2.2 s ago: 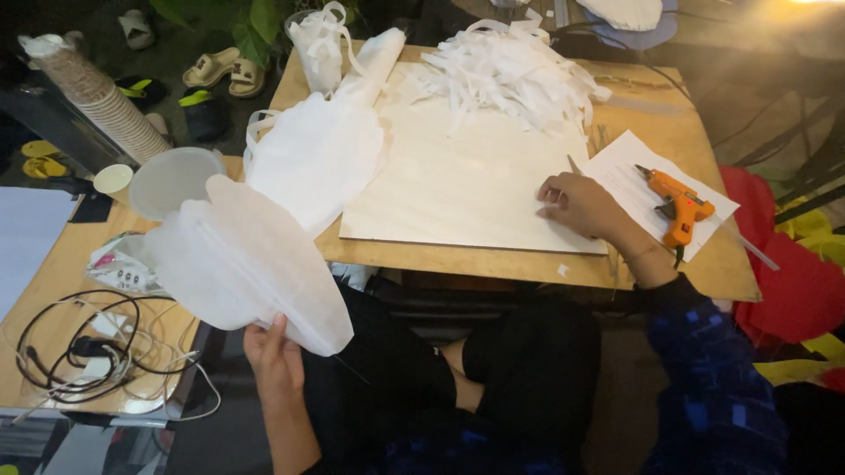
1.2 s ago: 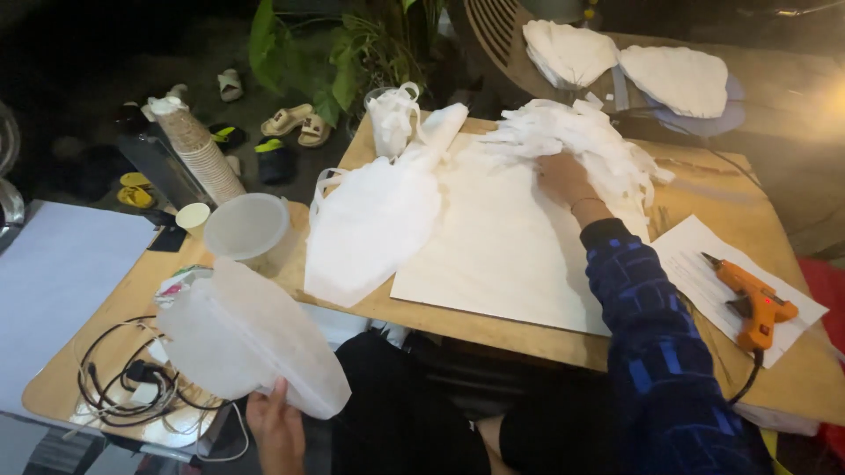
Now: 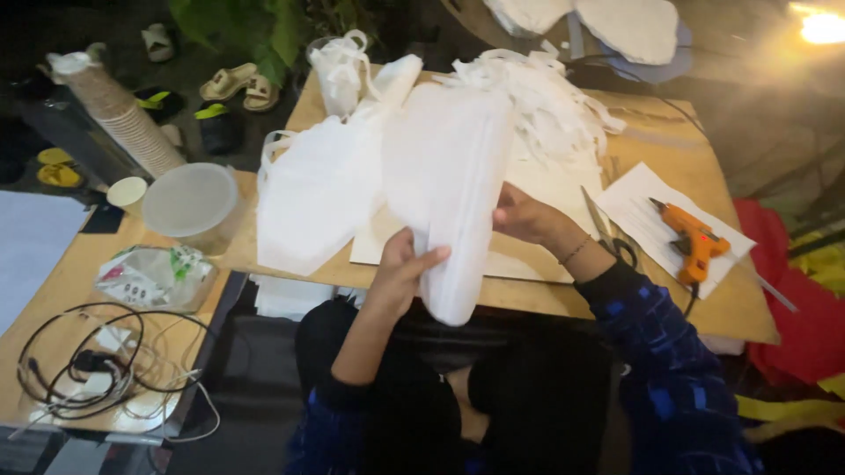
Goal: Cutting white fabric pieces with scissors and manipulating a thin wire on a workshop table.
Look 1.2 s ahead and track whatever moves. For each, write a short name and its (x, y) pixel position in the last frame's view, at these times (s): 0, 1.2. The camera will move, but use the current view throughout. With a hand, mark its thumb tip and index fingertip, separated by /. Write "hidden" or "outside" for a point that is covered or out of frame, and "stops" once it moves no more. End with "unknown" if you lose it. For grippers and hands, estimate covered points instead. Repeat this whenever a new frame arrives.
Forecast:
white fabric petal with wire stem: (449, 191) (480, 198)
left hand: (449, 251)/(438, 226) (479, 227)/(469, 183)
right hand: (490, 211)/(446, 180) (493, 232)/(496, 190)

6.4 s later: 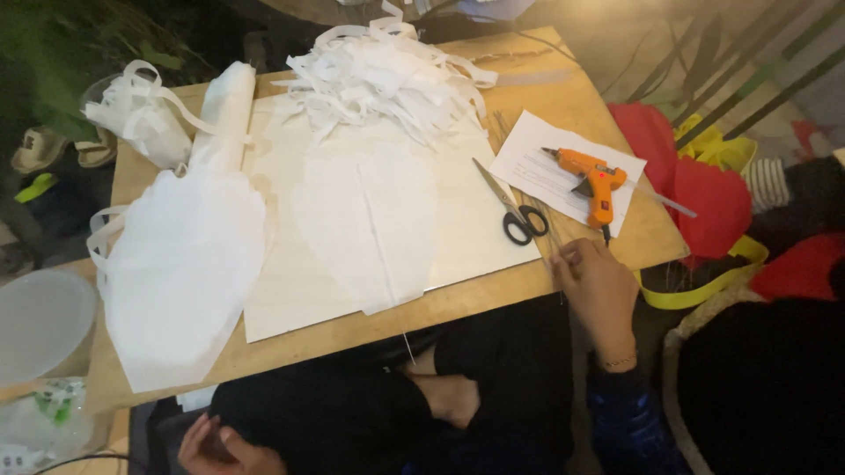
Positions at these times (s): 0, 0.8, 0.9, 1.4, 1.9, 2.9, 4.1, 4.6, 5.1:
thin metal wire: hidden (545, 225) (546, 225) (550, 225) (565, 234) (450, 243) (431, 218) (439, 229) (448, 234)
left hand: (225, 428)/(211, 424) (268, 400)/(265, 394) (265, 403)/(262, 399) (259, 400)/(252, 396) (258, 403)/(253, 397) (474, 295)/(478, 284) (433, 321)/(435, 318) (435, 329)/(436, 322) (439, 343)/(440, 337)
right hand: (555, 257)/(566, 259) (561, 246)/(570, 249) (562, 245)/(569, 251) (578, 248)/(575, 251) (595, 279)/(596, 278) (496, 325)/(492, 322) (423, 269)/(419, 257) (434, 245)/(432, 230) (453, 201)/(450, 185)

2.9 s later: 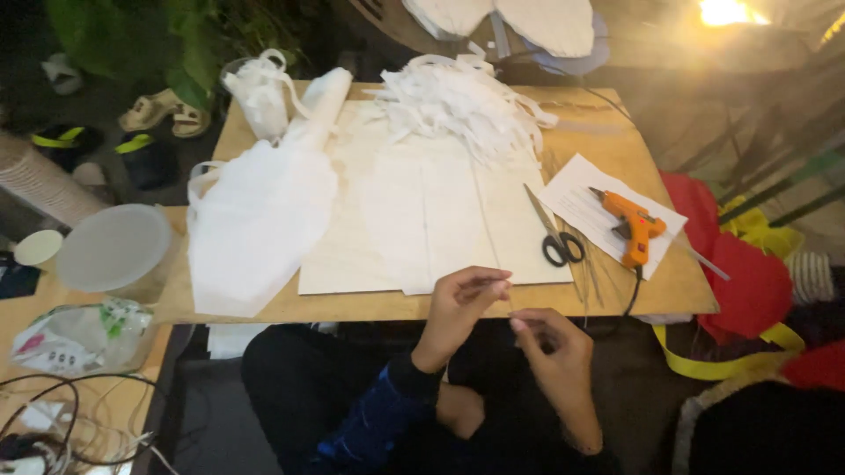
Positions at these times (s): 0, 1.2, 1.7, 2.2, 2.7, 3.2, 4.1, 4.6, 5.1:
thin metal wire: (491, 237) (480, 213) (484, 225) (490, 232) (482, 224) (478, 225) (477, 232) (451, 226) (459, 208)
left hand: (505, 284)/(509, 277) (461, 305)/(463, 302) (461, 313)/(463, 308) (462, 327)/(464, 322) (455, 320)/(459, 317) (453, 317)/(457, 314) (445, 322)/(449, 319) (436, 298)/(439, 294) (437, 275)/(434, 249)
right hand: (517, 321)/(514, 318) (464, 254)/(462, 244) (477, 237)/(477, 224) (500, 204)/(499, 192) (498, 185)/(498, 176) (499, 176)/(501, 169) (500, 172)/(499, 166) (465, 230)/(455, 221) (453, 267)/(453, 260)

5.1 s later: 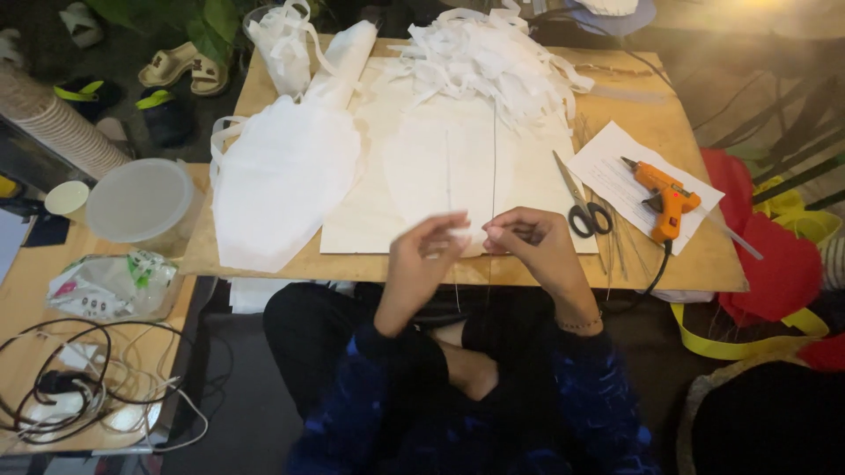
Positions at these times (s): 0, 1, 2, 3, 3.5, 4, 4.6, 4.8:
thin metal wire: (494, 172) (491, 160) (479, 155) (477, 148) (482, 153) (481, 164) (515, 159) (519, 158)
left hand: (468, 239)/(465, 214) (498, 114)/(498, 109) (482, 76)/(483, 82) (474, 48)/(478, 49) (472, 48)/(475, 51) (472, 74)/(473, 74) (512, 88)/(514, 90) (519, 96)/(520, 99)
right hand: (484, 232)/(484, 226) (489, 261)/(493, 253) (485, 269)/(486, 259) (489, 270)/(490, 264) (497, 272)/(497, 269) (502, 279)/(502, 276) (520, 226)/(525, 209) (522, 212)/(524, 192)

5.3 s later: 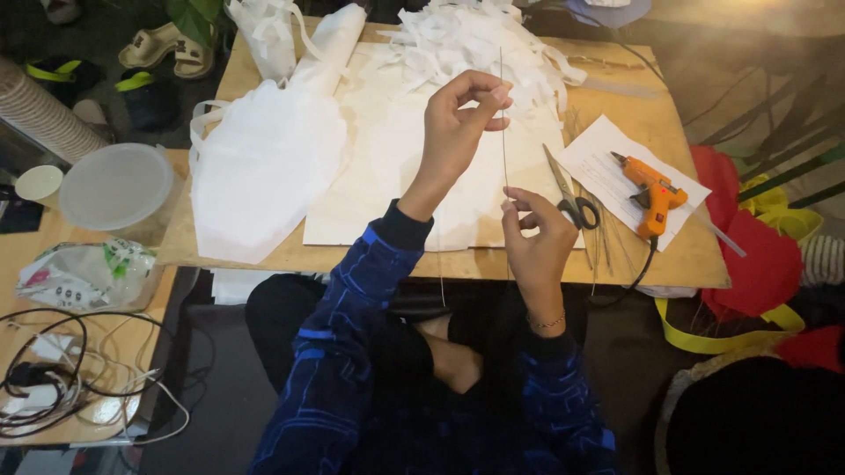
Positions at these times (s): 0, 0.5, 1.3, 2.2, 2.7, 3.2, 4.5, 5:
thin metal wire: (504, 158) (498, 164) (505, 149) (481, 137) (473, 133) (481, 137) (473, 143) (459, 149)
left hand: (505, 90)/(505, 95) (499, 99)/(502, 93) (507, 81)/(511, 82) (468, 63)/(472, 65) (455, 58)/(461, 59) (464, 66)/(469, 66) (485, 174)/(485, 165) (466, 163)/(468, 157)
right hand: (511, 203)/(506, 190) (499, 201)/(496, 193) (505, 222)/(503, 217) (500, 232)/(497, 228) (500, 237)/(496, 232) (503, 233)/(503, 232) (490, 243)/(491, 233) (482, 266)/(485, 251)

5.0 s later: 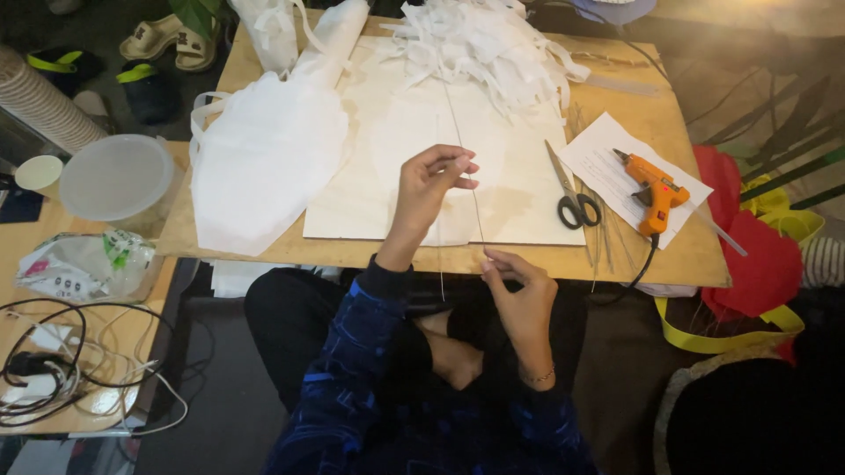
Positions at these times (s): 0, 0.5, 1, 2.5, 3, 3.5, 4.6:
thin metal wire: (461, 145) (469, 132) (474, 134) (469, 140) (466, 140) (458, 146) (544, 220)
left hand: (467, 159)/(470, 153) (476, 167)/(478, 160) (482, 169)/(483, 162) (480, 168)/(484, 164) (475, 165)/(480, 160) (464, 162)/(469, 157) (521, 265)/(528, 259)
right hand: (482, 263)/(485, 248) (483, 264)/(487, 243) (484, 263)/(487, 245) (491, 246)/(494, 239) (492, 258)/(500, 261) (485, 273)/(495, 276) (568, 181)/(570, 156)

